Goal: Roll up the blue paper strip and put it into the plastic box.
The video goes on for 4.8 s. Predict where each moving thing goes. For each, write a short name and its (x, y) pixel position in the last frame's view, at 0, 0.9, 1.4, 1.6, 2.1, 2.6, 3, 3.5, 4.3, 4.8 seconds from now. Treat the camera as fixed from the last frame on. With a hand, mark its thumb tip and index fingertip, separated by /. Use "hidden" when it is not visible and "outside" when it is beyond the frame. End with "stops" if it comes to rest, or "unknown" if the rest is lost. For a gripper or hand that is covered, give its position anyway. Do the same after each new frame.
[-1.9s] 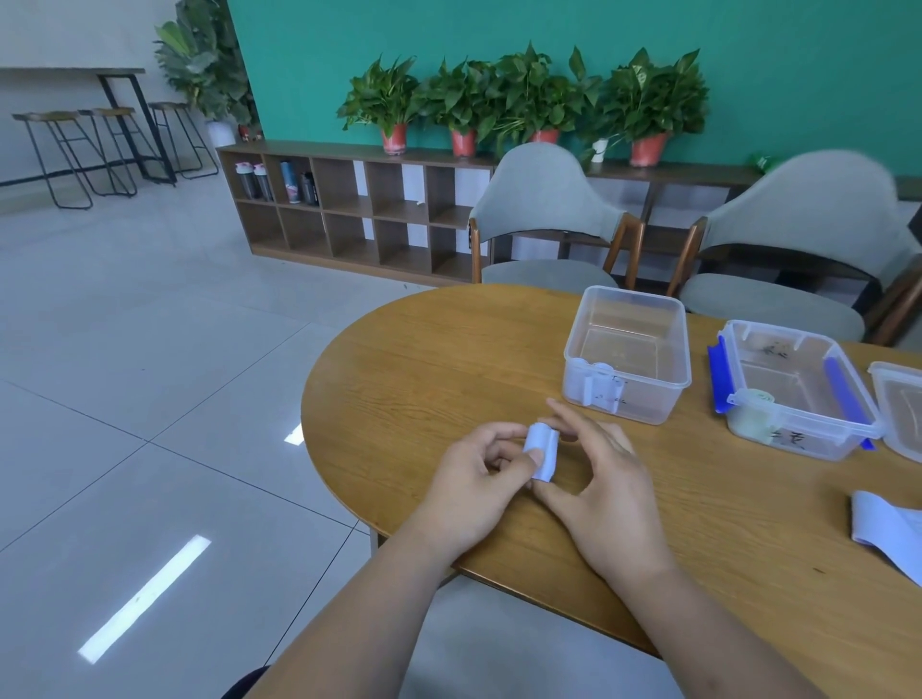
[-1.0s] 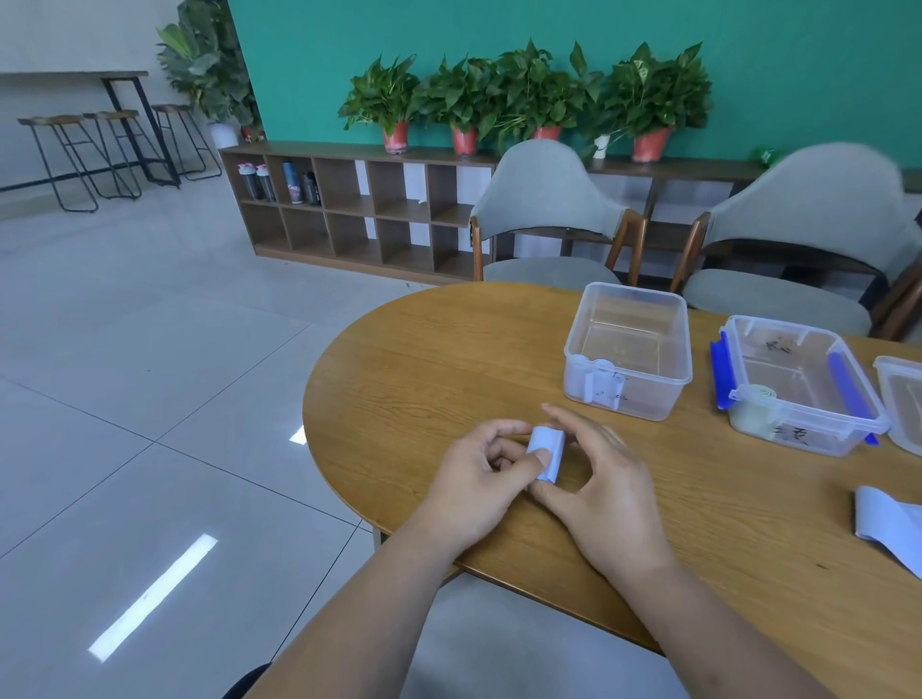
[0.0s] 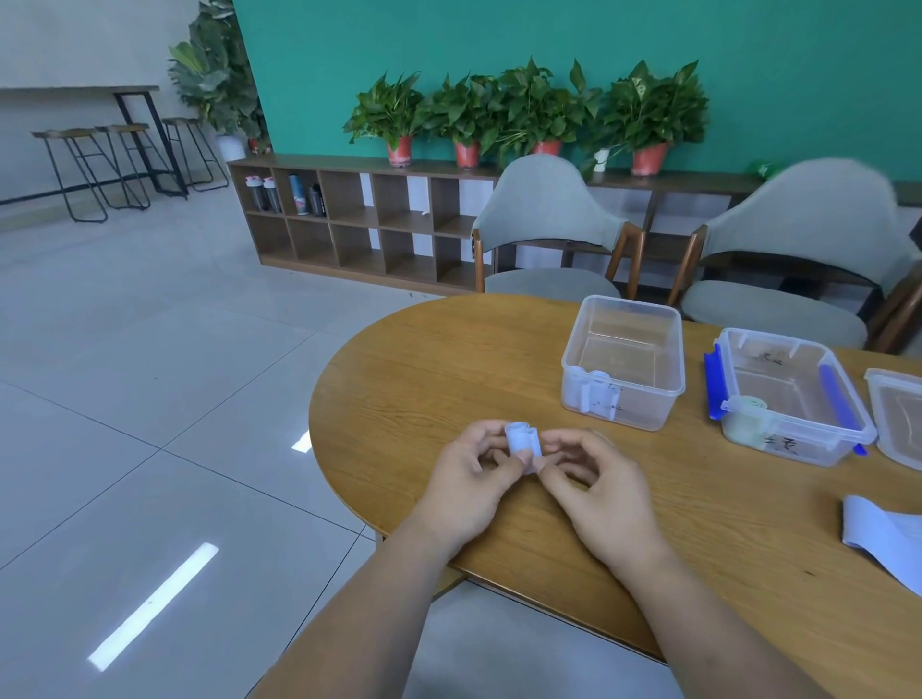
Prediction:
blue paper strip: (524, 444) (560, 444) (633, 390) (644, 378) (649, 333) (637, 370) (628, 387) (626, 390) stops
left hand: (531, 455)/(523, 428) (562, 421)/(552, 433) (645, 373)/(613, 386) (653, 364)/(625, 370) (659, 309)/(628, 325) (599, 397)/(612, 366) (596, 384)/(609, 370) (583, 385)/(588, 387) (587, 384)/(585, 390) (594, 381)/(606, 368)
right hand: (534, 466)/(542, 441) (567, 447)/(562, 424) (644, 400)/(631, 368) (654, 387)/(643, 353) (662, 333)/(640, 313) (662, 369)/(640, 360) (640, 380)/(635, 367) (651, 377)/(627, 380) (636, 374)/(622, 378) (632, 375)/(616, 377)

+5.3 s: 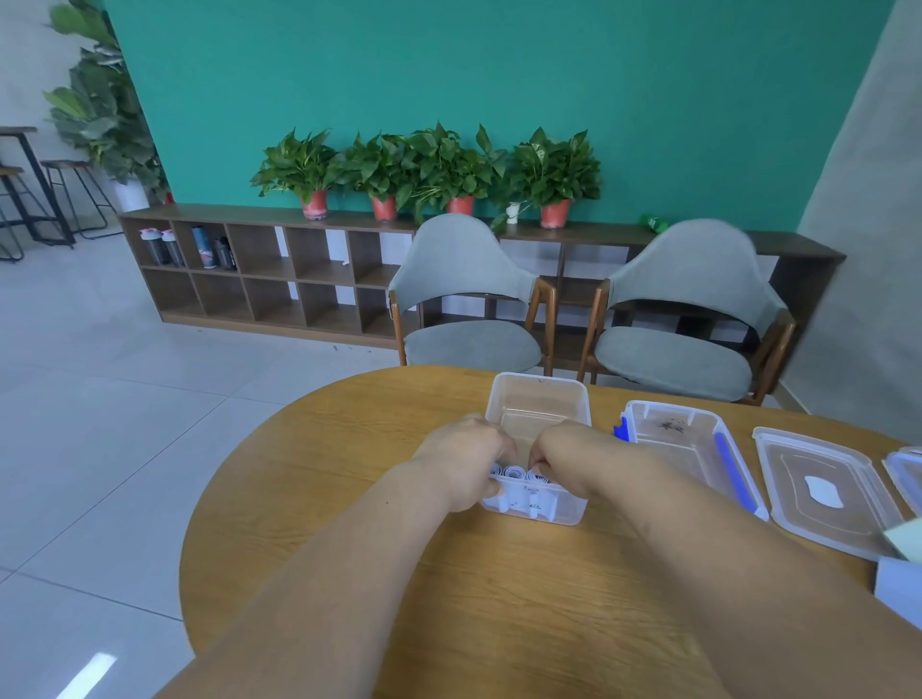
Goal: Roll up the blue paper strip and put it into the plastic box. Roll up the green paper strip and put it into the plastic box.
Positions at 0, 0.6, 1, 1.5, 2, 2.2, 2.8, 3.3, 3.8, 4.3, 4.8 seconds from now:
green paper strip: hidden hidden hidden outside outside outside outside outside outside outside (893, 536)
left hand: (495, 486)/(514, 456) (496, 483)/(513, 436) (550, 491)/(568, 441) (718, 584)/(730, 519) (832, 647)/(861, 592) (861, 662)/(881, 610) outside outside outside outside outside
right hand: (548, 469)/(534, 472) (566, 466)/(559, 466) (624, 452)/(604, 455) (802, 522)/(762, 514) outside/(917, 593) outside outside outside outside outside outside

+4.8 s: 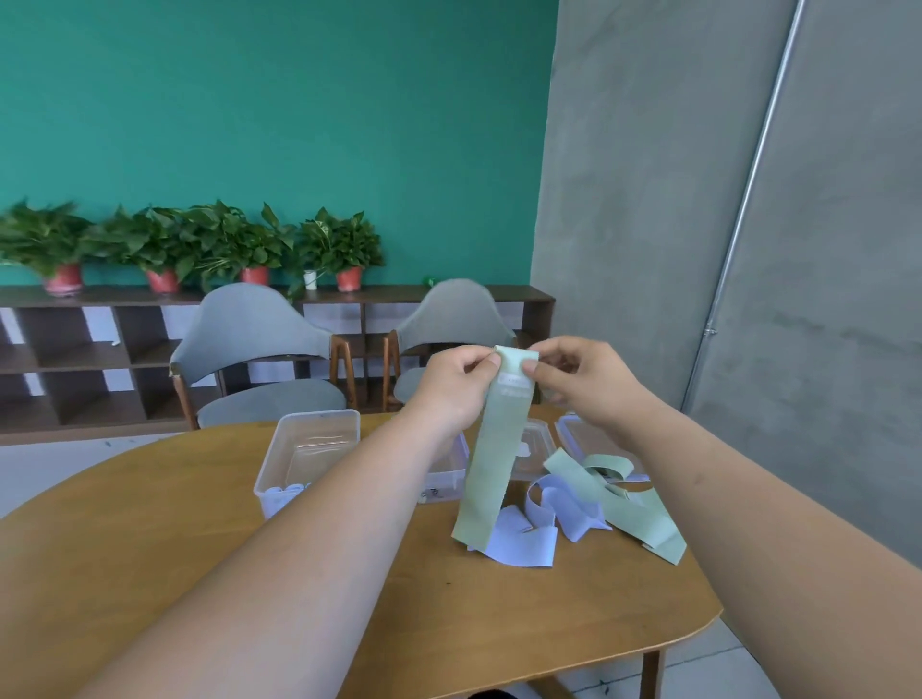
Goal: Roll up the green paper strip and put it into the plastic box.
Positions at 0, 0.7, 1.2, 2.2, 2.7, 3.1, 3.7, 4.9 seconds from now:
green paper strip: (494, 447) (384, 464) (229, 478) (171, 531) (187, 560) stops
left hand: (493, 354)/(505, 355) (352, 378)/(349, 376) (203, 398)/(222, 390) (159, 596)/(174, 584) (178, 651)/(185, 616) (179, 648)/(179, 605) (178, 645)/(182, 623) (172, 634)/(175, 621)
right hand: (527, 365)/(527, 362) (389, 371)/(385, 355) (234, 385)/(235, 361) (198, 589)/(182, 589) (215, 635)/(196, 611) (209, 631)/(206, 622) (209, 627)/(205, 622) (224, 624)/(206, 612)

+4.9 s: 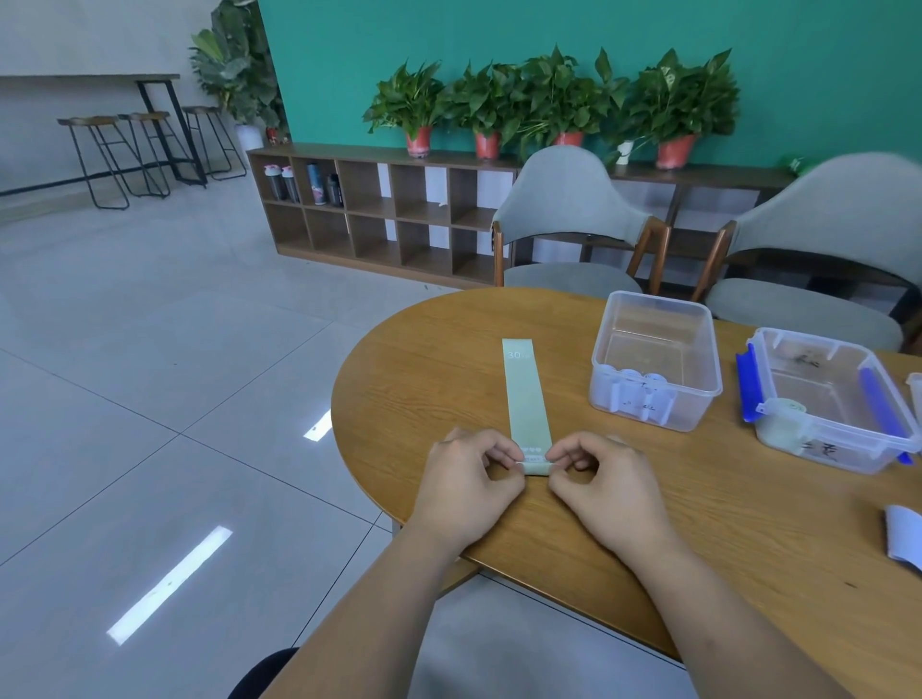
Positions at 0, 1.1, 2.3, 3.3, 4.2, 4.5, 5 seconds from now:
right hand: (559, 480)/(549, 463) (553, 479)/(548, 468) (551, 474)/(546, 456) (551, 472)/(548, 469) (549, 466)/(546, 462) stops

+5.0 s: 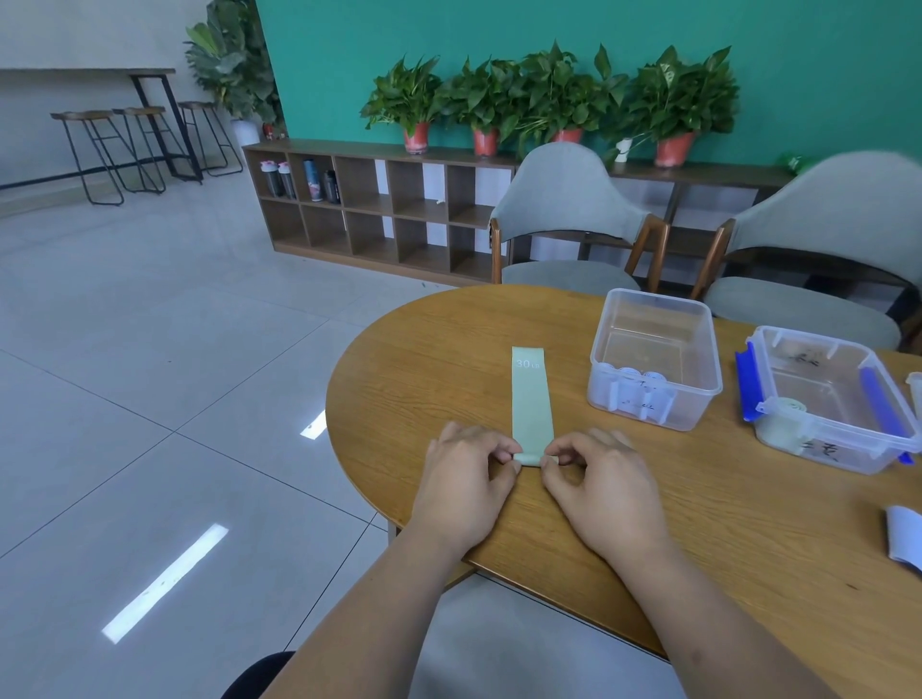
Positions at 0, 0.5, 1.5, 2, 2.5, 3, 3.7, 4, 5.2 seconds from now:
right hand: (548, 464)/(549, 459) (549, 469)/(550, 462) (550, 465)/(549, 458) (551, 455)/(552, 450) (555, 460)/(553, 440) stops

